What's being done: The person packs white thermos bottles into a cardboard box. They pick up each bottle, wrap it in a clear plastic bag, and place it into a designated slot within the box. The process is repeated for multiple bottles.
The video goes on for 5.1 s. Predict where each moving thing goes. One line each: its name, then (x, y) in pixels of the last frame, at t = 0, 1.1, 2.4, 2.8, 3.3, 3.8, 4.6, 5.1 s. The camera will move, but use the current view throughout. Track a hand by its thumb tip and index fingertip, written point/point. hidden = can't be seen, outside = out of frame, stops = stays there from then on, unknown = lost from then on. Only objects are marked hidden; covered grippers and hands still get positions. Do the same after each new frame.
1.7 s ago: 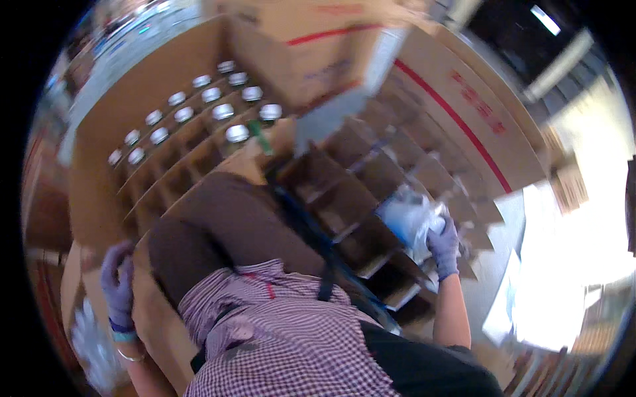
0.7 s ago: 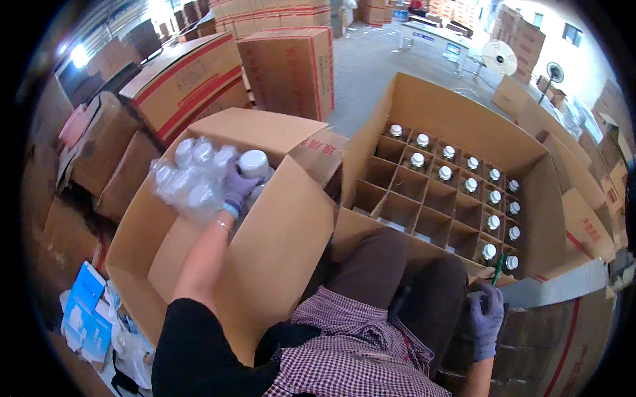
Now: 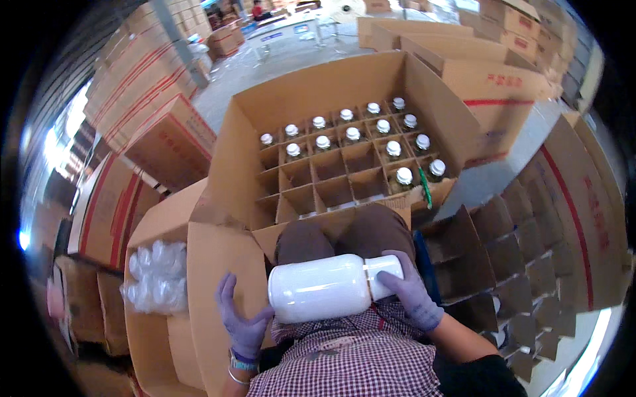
white thermos with handle: (323, 289) (260, 244) (351, 204) (363, 191) (362, 250) (368, 250) (330, 274) (325, 284)
white thermos cup cap: (385, 275) (356, 172) stops
white round thermos base with black center: (272, 294) (212, 257) (296, 199) stops
silver glass thermos liner with white stopper: (266, 141) (266, 141) (270, 143) (253, 109) (275, 179) (317, 286) hidden hidden
left hand: (272, 303)/(235, 279) (208, 270)/(221, 255) (278, 145)/(266, 140) (253, 116)/(235, 104) (328, 300)/(297, 236) (321, 295)/(307, 270) (313, 321)/(289, 277) (326, 322)/(318, 284)
right hand: (377, 277)/(384, 255) (313, 244)/(297, 211) (383, 220)/(408, 193) (414, 192)/(419, 184) (424, 201)/(411, 178) (403, 208)/(388, 211) (397, 223)/(372, 216) (386, 258)/(368, 217)

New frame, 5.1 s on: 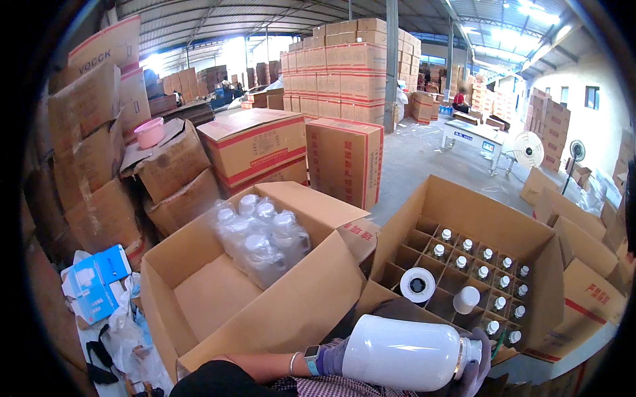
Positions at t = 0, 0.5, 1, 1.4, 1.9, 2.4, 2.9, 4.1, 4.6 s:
white thermos with handle: (405, 354) (393, 357) (394, 335) (358, 315) (370, 320) (416, 325) (416, 350) (431, 335) (418, 359)
white thermos cup cap: (466, 300) (466, 300) (466, 300) (465, 301) (419, 334) hidden hidden hidden hidden
white round thermos base with black center: (417, 285) (417, 285) (417, 285) (417, 285) (417, 285) (417, 285) (421, 284) (467, 317) (460, 318)
silver glass thermos liner with white stopper: hidden hidden hidden hidden hidden (430, 313) (436, 330) hidden hidden
left hand: (378, 379)/(397, 351) (379, 368)/(393, 346) (361, 325)/(369, 328) (326, 308)/(337, 309) (336, 311)/(344, 312) (387, 349)/(398, 338) (426, 303)/(424, 273) (463, 355)/(483, 318) (441, 347)/(462, 326)
right hand: (477, 360)/(475, 332) (459, 374)/(461, 349) (439, 354)/(439, 333) (460, 314)/(473, 289) (420, 351)/(426, 328) (464, 345)/(469, 319) (434, 352)/(442, 332) (482, 317)/(468, 301) (467, 318)/(471, 301)

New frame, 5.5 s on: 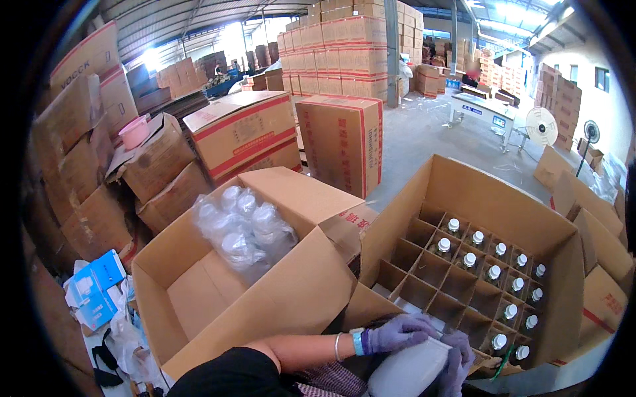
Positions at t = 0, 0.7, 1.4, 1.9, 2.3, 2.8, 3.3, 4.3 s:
white thermos with handle: (409, 369) (420, 362) (427, 386) (420, 394) (424, 396) (422, 389) outside (415, 365)
white round thermos base with black center: (429, 335) (442, 332) (455, 381) (448, 392) outside (460, 384) outside (441, 335)
clear plastic bag: (241, 254) (241, 254) (241, 254) (241, 254) (241, 254) (241, 254) (241, 254) (230, 248)
left hand: (426, 339)/(434, 338) (416, 323)/(423, 316) outside/(418, 364) outside/(424, 375) outside/(421, 376) outside/(412, 375) outside/(405, 370) (246, 202)/(247, 211)
right hand: (451, 350)/(446, 342) (458, 350)/(459, 336) (450, 376)/(461, 347) (425, 386)/(426, 366) outside/(451, 367) (454, 387)/(461, 381) outside (455, 346)/(457, 331)

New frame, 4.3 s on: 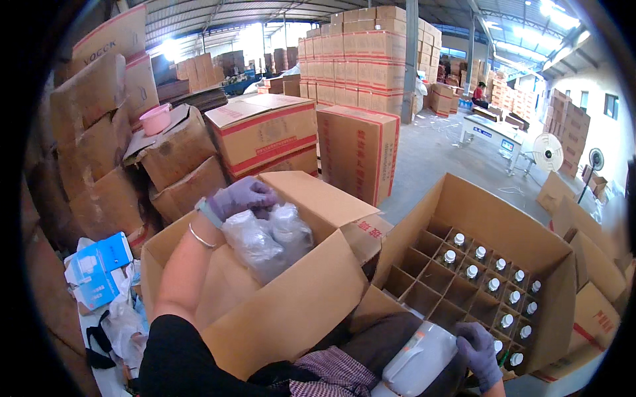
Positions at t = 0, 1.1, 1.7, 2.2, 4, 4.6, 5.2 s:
clear plastic bag: (252, 241) (425, 205) (462, 229) (434, 287) hidden hidden hidden
white thermos with handle: (262, 256) (262, 256) (262, 256) (262, 256) (257, 263) (276, 225) (378, 369)
white thermos cup cap: (250, 241) (250, 241) (250, 241) (250, 241) (249, 247) (274, 212) outside
left hand: (276, 199)/(274, 207) (378, 138)/(430, 146) (455, 274)/(440, 214) (420, 290)/(425, 281) (248, 238)/(239, 224) (286, 245)/(269, 196) (351, 364)/(356, 340)
right hand: (456, 342)/(458, 329) (398, 296)/(446, 254) (477, 243)/(471, 241) (461, 326)/(470, 318) outside (458, 352)/(472, 330) outside/(431, 394)

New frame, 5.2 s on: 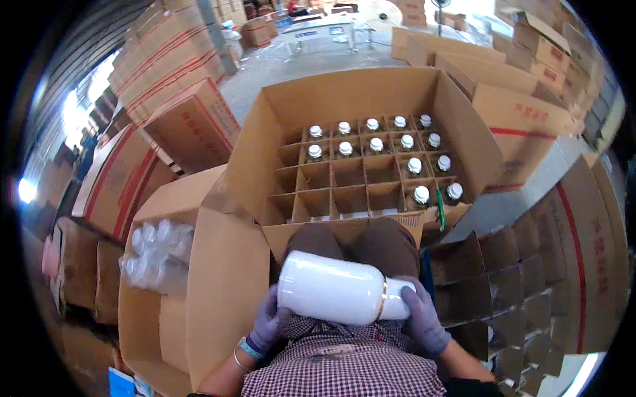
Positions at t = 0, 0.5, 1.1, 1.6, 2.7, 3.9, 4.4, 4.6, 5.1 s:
white thermos with handle: (333, 290) (261, 243) (293, 235) (332, 249) (388, 225) (384, 264) (352, 278) (347, 283) (300, 292)
white thermos cup cap: (399, 299) (398, 173) stops
white round thermos base with black center: (283, 281) (219, 255) (243, 252) (273, 234) (284, 202) stops
silver glass thermos liner with white stopper: (315, 153) (315, 153) (315, 153) (315, 153) (313, 120) (326, 288) (347, 285) (356, 283) (381, 279)
left hand: (291, 307)/(284, 282) (207, 256)/(235, 247) (243, 260)/(250, 251) (271, 241)/(275, 237) (308, 137)/(293, 117) (334, 300)/(320, 262) (334, 296)/(341, 276) (329, 297)/(336, 276) (270, 297)/(283, 276)
right hand: (400, 293)/(395, 280) (396, 189)/(399, 159) (351, 243)/(350, 212) (386, 272)/(384, 242) (436, 241)/(439, 229) (432, 229)/(413, 227) (410, 262)/(391, 233) (407, 267)/(392, 237) (341, 298)/(342, 258)

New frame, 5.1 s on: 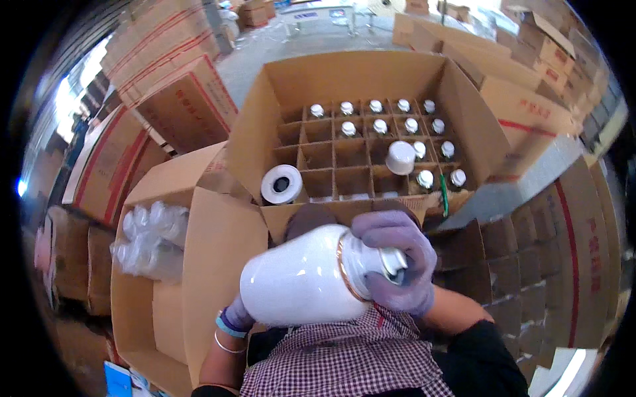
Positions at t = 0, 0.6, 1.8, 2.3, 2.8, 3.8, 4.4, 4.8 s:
white thermos with handle: (308, 278) (274, 231) (330, 233) (344, 238) (352, 248) (394, 233) (358, 249) (351, 249)
white thermos cup cap: (400, 157) (378, 156) (397, 269) hidden hidden hidden hidden hidden
white round thermos base with black center: (281, 185) (281, 185) (281, 185) (281, 185) (283, 181) (366, 196) (357, 209) (339, 207)
silver glass thermos liner with white stopper: (394, 263) (292, 206) hidden hidden (360, 229) hidden hidden hidden
left hand: (274, 284)/(286, 261) (228, 249)/(251, 237) (306, 252)/(297, 221) (370, 261)/(362, 254) (304, 191)/(283, 171) (392, 242)/(397, 195) (353, 220)/(362, 201) (342, 224)/(357, 217)
right hand: (361, 284)/(365, 243) (386, 171)/(379, 141) (397, 265)/(403, 225) (390, 238)/(391, 208) (375, 211)/(364, 203) (396, 181)/(374, 168) (381, 210)/(371, 201) (380, 211)/(368, 211)

